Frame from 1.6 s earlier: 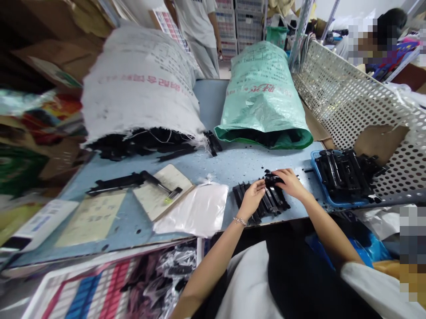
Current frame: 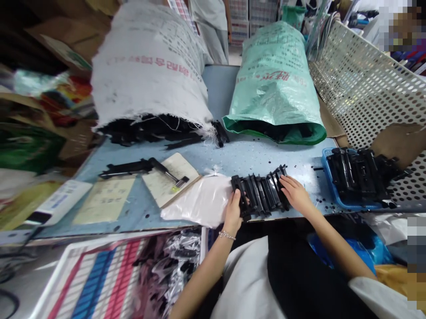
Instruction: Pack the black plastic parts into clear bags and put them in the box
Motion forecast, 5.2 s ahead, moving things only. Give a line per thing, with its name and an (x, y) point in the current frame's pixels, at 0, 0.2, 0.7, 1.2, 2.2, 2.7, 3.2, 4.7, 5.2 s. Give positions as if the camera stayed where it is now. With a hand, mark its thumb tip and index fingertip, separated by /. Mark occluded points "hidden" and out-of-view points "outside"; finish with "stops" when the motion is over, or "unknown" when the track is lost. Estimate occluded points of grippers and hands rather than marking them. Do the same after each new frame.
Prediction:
black plastic part set: (240, 197) (250, 187) (239, 233) (252, 178) (220, 201) (181, 287) hidden hidden hidden
black plastic part set: (254, 195) (254, 195) (254, 195) (254, 195) (254, 195) (267, 188) (248, 187) (227, 198) (181, 275)
black plastic part set: (264, 194) (264, 194) (264, 194) (264, 194) (264, 194) (264, 194) (264, 194) (264, 194) (277, 188)
black plastic part set: (283, 185) (295, 183) (298, 181) stops
clear plastic bag: hidden hidden hidden (202, 198) (207, 193) (179, 285) hidden hidden hidden
clear plastic bag: hidden hidden hidden hidden hidden hidden hidden (216, 194) (179, 276)
left hand: (239, 187)/(244, 193) (248, 178)/(253, 182) (249, 209)/(256, 232) (217, 199)/(219, 203) (206, 218)/(213, 197) (173, 274)/(183, 271) (188, 275)/(188, 274) (219, 221)/(229, 203) (186, 278)/(190, 266)
right hand: (283, 186)/(277, 178) (295, 183)/(290, 176) (260, 218)/(247, 210) (254, 196)/(252, 191) (228, 200)/(222, 212) (265, 183)/(252, 180) (258, 182)/(255, 178) (239, 212)/(239, 208) (275, 187)/(267, 180)

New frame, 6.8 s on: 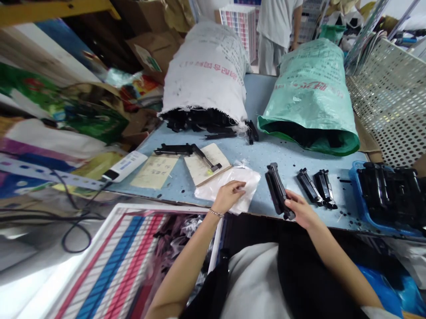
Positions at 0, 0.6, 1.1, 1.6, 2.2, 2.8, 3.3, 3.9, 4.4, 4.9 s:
black plastic part set: (278, 190) (255, 196) (214, 252) hidden hidden hidden hidden hidden hidden hidden
black plastic part set: (309, 187) (309, 187) (306, 181) (288, 186) (275, 177) (257, 202) (208, 248) hidden hidden hidden
black plastic part set: (325, 189) (325, 189) (325, 189) (325, 189) (325, 189) (325, 189) (325, 189) (307, 191) (311, 188) (266, 188)
clear plastic bag: (230, 187) (244, 185) (212, 252) hidden hidden hidden hidden hidden hidden hidden
clear plastic bag: hidden hidden hidden hidden (231, 187) (237, 186) (206, 248) hidden hidden hidden
left hand: (243, 190)/(246, 185) (240, 202)/(253, 187) (204, 246)/(216, 241) unknown
right hand: (282, 202)/(277, 192) (262, 195)/(255, 203) (292, 186)/(291, 177) (295, 197)/(288, 194) (281, 187)/(276, 185) (263, 208)/(258, 210) (289, 190)/(287, 181) (304, 197)/(301, 194) (313, 196)/(311, 193) (267, 195)/(263, 195)

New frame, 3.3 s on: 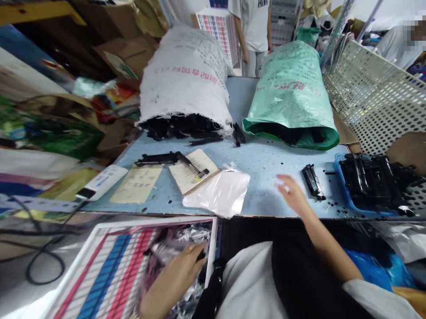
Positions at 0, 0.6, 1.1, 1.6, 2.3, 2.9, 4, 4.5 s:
black plastic part set: (312, 182) (296, 186) (299, 183) (254, 188) (254, 204) (266, 210) (255, 193) hidden
clear plastic bag: hidden hidden (220, 192) (218, 192) (222, 193) (228, 194) (252, 189) hidden
left hand: (205, 257)/(212, 245) (215, 218)/(216, 218) (235, 190)/(232, 194) (222, 193)/(230, 180) (220, 205)/(226, 191) (236, 206)/(240, 198) (266, 228)/(273, 213) unknown
right hand: (278, 187)/(276, 179) (294, 192)/(291, 190) (301, 191)/(300, 187) (256, 195)/(253, 195) (259, 207)/(255, 207) (271, 217)/(265, 217) (263, 216)/(258, 207) (244, 145)/(244, 142)

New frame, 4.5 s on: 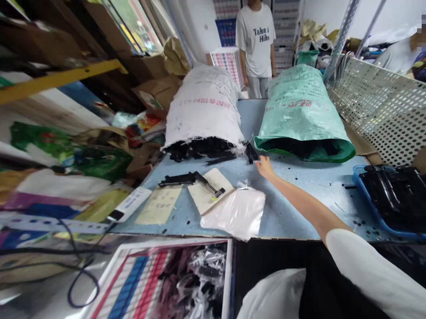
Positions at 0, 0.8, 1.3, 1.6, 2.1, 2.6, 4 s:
black plastic part pair: (252, 153) (273, 201) (306, 210) (299, 189) (295, 187) (326, 198) (326, 198)
black plastic part pair: hidden hidden hidden hidden hidden (317, 160) (292, 206)
right hand: (256, 163)/(257, 159) (290, 215)/(283, 215) (300, 201)/(304, 201) (296, 215)/(295, 211) (292, 185)/(294, 192) (317, 159)/(313, 162) (306, 163)/(307, 157)

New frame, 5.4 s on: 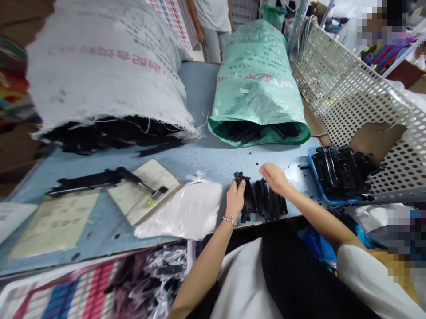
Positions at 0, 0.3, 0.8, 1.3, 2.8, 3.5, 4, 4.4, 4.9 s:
black plastic part pair: (278, 200) (278, 200) (278, 200) (278, 200) (278, 200) (278, 200) (282, 187) (281, 180) (284, 179)
black plastic part pair: (263, 198) (263, 198) (263, 198) (263, 198) (263, 198) (263, 198) (272, 193) (272, 190) (274, 186)
black plastic part set: hidden hidden (247, 171) (238, 185) (243, 191) (234, 196) (233, 198) (234, 197) (236, 196)
left hand: (245, 181)/(245, 183) (250, 188)/(247, 179) (254, 170)/(243, 159) (242, 177)/(238, 167) (249, 183)/(246, 175) (234, 188)/(236, 182) (237, 191)/(235, 185) unknown
right hand: (259, 168)/(258, 171) (279, 133)/(283, 125) (265, 183)/(261, 177) (248, 172)/(247, 174) (247, 175)/(252, 175) (242, 222)/(250, 219) (279, 191)/(280, 180) (277, 187)/(277, 175) (245, 213)/(245, 206)

